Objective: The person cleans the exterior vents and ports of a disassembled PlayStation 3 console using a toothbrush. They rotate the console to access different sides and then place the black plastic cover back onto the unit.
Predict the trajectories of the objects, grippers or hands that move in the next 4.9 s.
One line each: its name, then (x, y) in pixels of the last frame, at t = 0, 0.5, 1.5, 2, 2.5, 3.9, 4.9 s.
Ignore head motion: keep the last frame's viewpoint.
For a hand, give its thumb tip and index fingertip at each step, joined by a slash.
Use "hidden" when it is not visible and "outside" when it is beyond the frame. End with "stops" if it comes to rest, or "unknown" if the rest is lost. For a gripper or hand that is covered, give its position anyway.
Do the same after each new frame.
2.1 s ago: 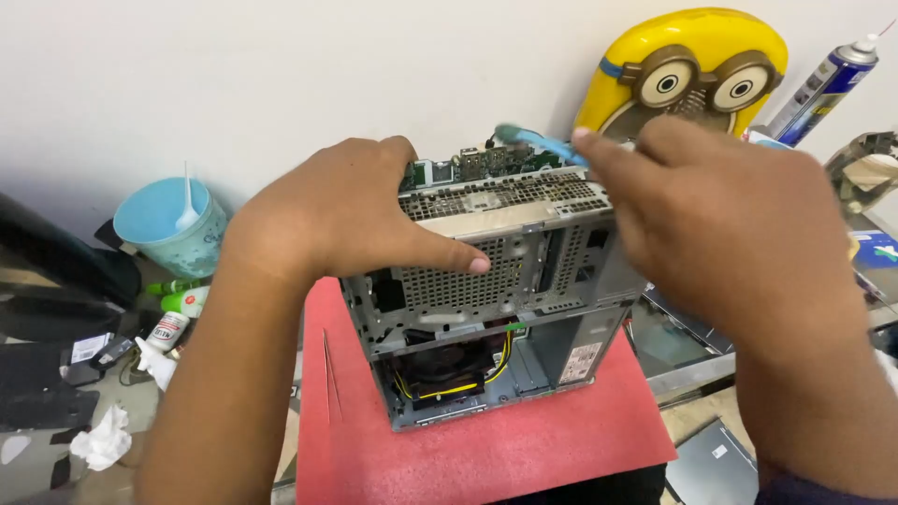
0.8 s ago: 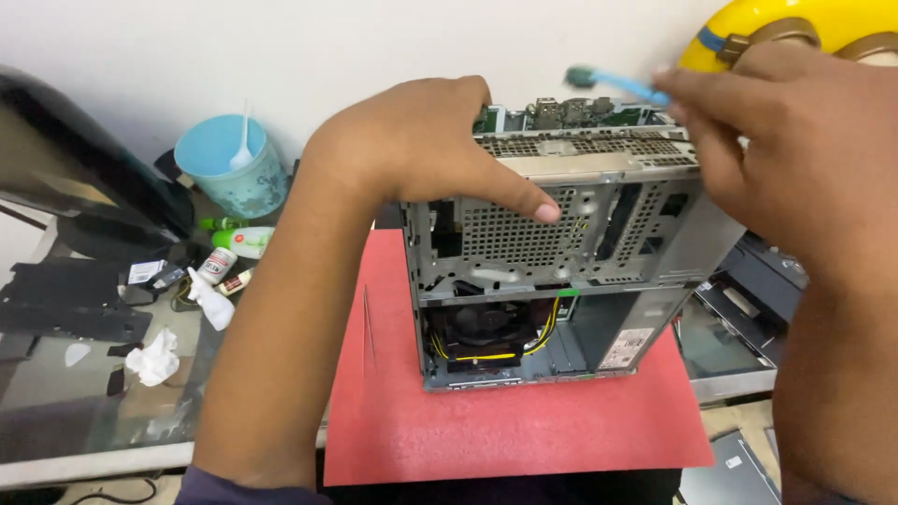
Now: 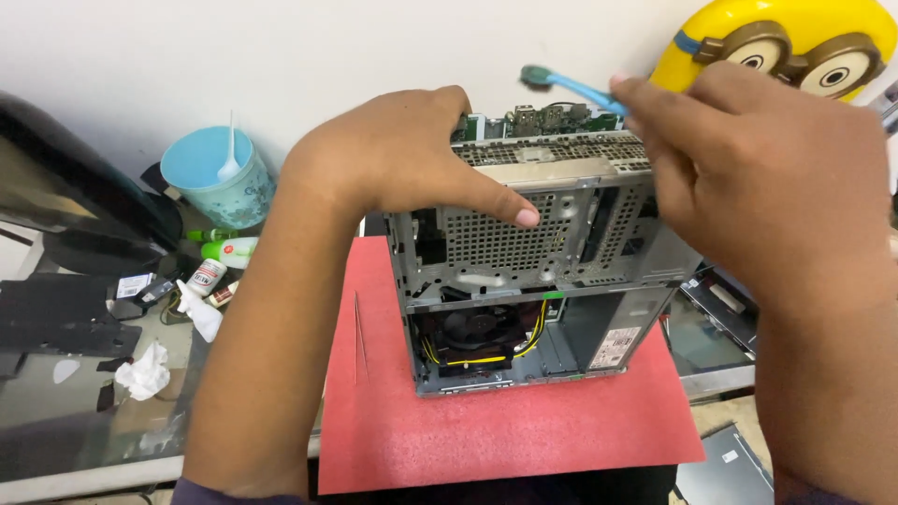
blue toothbrush: (600, 98) (643, 84) (620, 113) (612, 116) (603, 121) (659, 108) (611, 126)
right hand: (646, 118)/(625, 79) (682, 105)/(661, 59) (660, 123)/(642, 92) (655, 125)/(636, 101) (647, 131)/(627, 106) (705, 133)/(695, 113) (665, 139)/(634, 111)

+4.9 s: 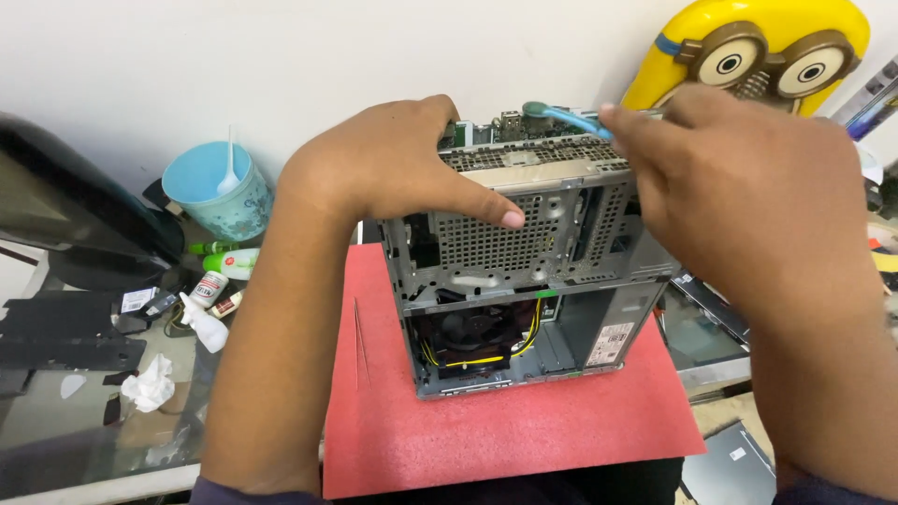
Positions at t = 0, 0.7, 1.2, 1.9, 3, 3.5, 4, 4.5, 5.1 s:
open metal computer case: (525, 260) (524, 262) (525, 259) (551, 256) (545, 265) (540, 267) (541, 263) (543, 266) (552, 260)
blue toothbrush: (592, 126) (615, 93) (603, 121) (761, 148) (804, 136) (801, 158) (837, 203) (837, 220) (728, 130)
left hand: (518, 223)/(451, 156) (514, 224)/(453, 164) (518, 224)/(453, 165) (529, 248)/(456, 138) (525, 252)/(449, 155) (523, 254)/(447, 170) (520, 250)/(448, 174) (521, 256)/(444, 183) (530, 259)/(468, 64)
right hand: (644, 137)/(614, 111) (662, 113)/(645, 84) (658, 140)/(628, 114) (778, 174)/(780, 132) (817, 159)/(811, 132) (839, 185)/(820, 157) outside/(887, 221) (876, 255)/(881, 230) (756, 150)/(751, 128)

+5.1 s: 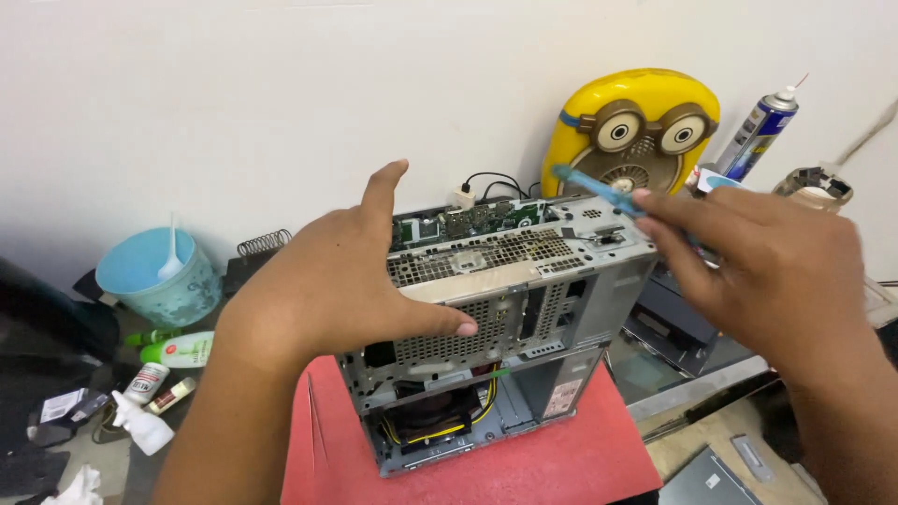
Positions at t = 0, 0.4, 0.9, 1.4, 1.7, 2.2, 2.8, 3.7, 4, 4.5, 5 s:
open metal computer case: (491, 330) (481, 330) (475, 330) (473, 330) (472, 334) (468, 345) (462, 341) (465, 335) (468, 337) (481, 332) (483, 317)
blue toothbrush: (624, 202) (562, 217) (538, 222) (528, 209) (512, 214) (483, 212) (441, 235) (431, 282) (448, 283) (528, 255) (600, 247)
left hand: (471, 334)/(400, 159) (473, 332)/(402, 159) (477, 333)/(406, 161) (477, 333)/(406, 160) (478, 337)/(402, 160) (344, 251)/(339, 153) (397, 307)/(295, 191) (416, 317)/(286, 189) (418, 321)/(291, 191) (417, 315)/(290, 195) (348, 397)/(303, 283)
right hand: (649, 217)/(641, 200) (594, 235)/(585, 219) (573, 245)/(569, 233) (554, 231)/(552, 216) (541, 227)/(533, 218) (512, 223)/(506, 209) (477, 244)/(469, 232) (477, 308)/(459, 284) (488, 316)/(472, 282) (564, 281)/(550, 241) (639, 312)/(604, 269)

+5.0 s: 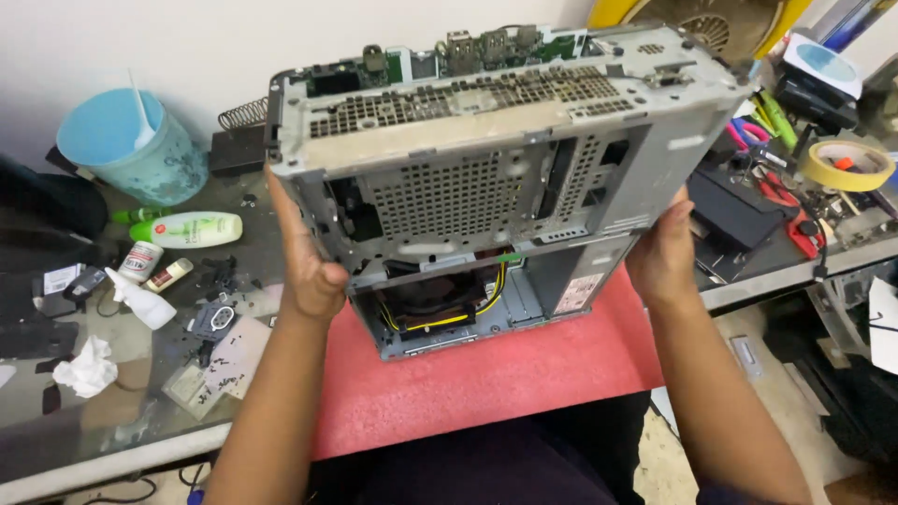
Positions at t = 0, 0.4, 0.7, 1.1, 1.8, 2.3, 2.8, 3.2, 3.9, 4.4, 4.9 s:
open metal computer case: (491, 203) (488, 203) (481, 287) (488, 296) (483, 279) stops
blue toothbrush: (655, 117) (690, 120) (634, 213) (634, 231) (608, 217) (611, 214) (578, 162) (567, 101) (591, 182) (609, 244) (609, 244)
blue soldering iron: hidden hidden hidden (420, 143) (420, 143) (420, 143) (420, 143) (420, 143) (420, 143) (420, 143) (433, 127)
left hand: (331, 286)/(274, 154) (315, 213)/(252, 112) (310, 234)/(309, 214) (334, 245)/(325, 236) (331, 224)/(340, 226) (328, 231)/(337, 223) (383, 318)/(345, 262) (385, 323)/(345, 258) (385, 320)/(351, 262) stops
right hand: (682, 205)/(645, 152) (662, 195)/(633, 159) (617, 241)/(595, 243) (609, 258)/(589, 247) (583, 227)/(577, 241) (594, 242)/(583, 249) (596, 179)/(601, 208) (578, 124)/(567, 141) (558, 155)/(560, 163) (600, 168)/(609, 180) (505, 141)/(505, 141)

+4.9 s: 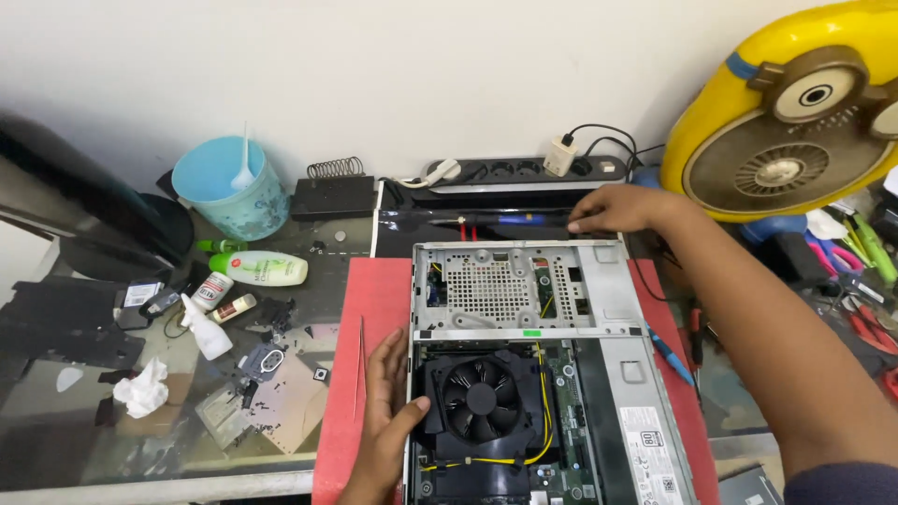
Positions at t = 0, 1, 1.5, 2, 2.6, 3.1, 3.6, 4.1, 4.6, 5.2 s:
open metal computer case: (540, 379) (538, 360) (534, 351) (534, 352) (531, 350) (526, 354) (522, 358) (521, 357) (526, 360) (530, 384)
blue soldering iron: (508, 219) (397, 109) (388, 121) (386, 113) (387, 146) (389, 148) (398, 147) (374, 161) (355, 164) (370, 172)
right hand: (571, 229)/(569, 227) (468, 71)/(468, 73) (454, 80)/(453, 82) (451, 70)/(450, 70) (451, 133)/(457, 130) (431, 133)/(433, 138) (441, 133)/(440, 142) (409, 153)/(407, 152) (380, 159)/(381, 158) (599, 352)/(578, 316)

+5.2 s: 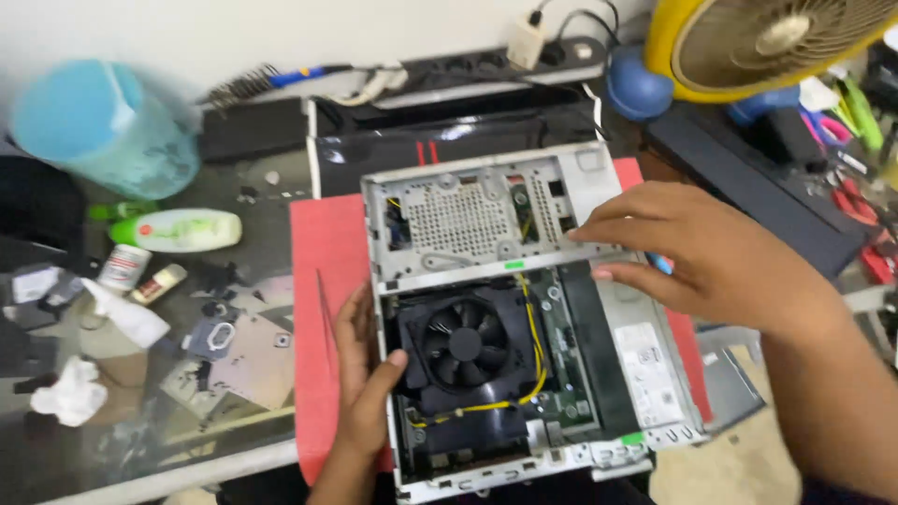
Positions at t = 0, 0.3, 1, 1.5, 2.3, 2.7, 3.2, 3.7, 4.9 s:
left hand: (400, 354)/(360, 293) (400, 354)/(359, 293) (396, 349)/(355, 296) (464, 410)/(468, 369) (441, 440)/(429, 382) (417, 438)/(411, 392) (402, 422)/(405, 378) (408, 421)/(411, 382) (375, 396)/(375, 296)
right hand: (597, 280)/(569, 241) (669, 277)/(673, 222) (599, 311)/(604, 259) (524, 405)/(529, 392) (581, 286)/(524, 277) (554, 310)/(528, 286) (475, 419)/(474, 408) (487, 418)/(486, 410) (739, 335)/(655, 258)

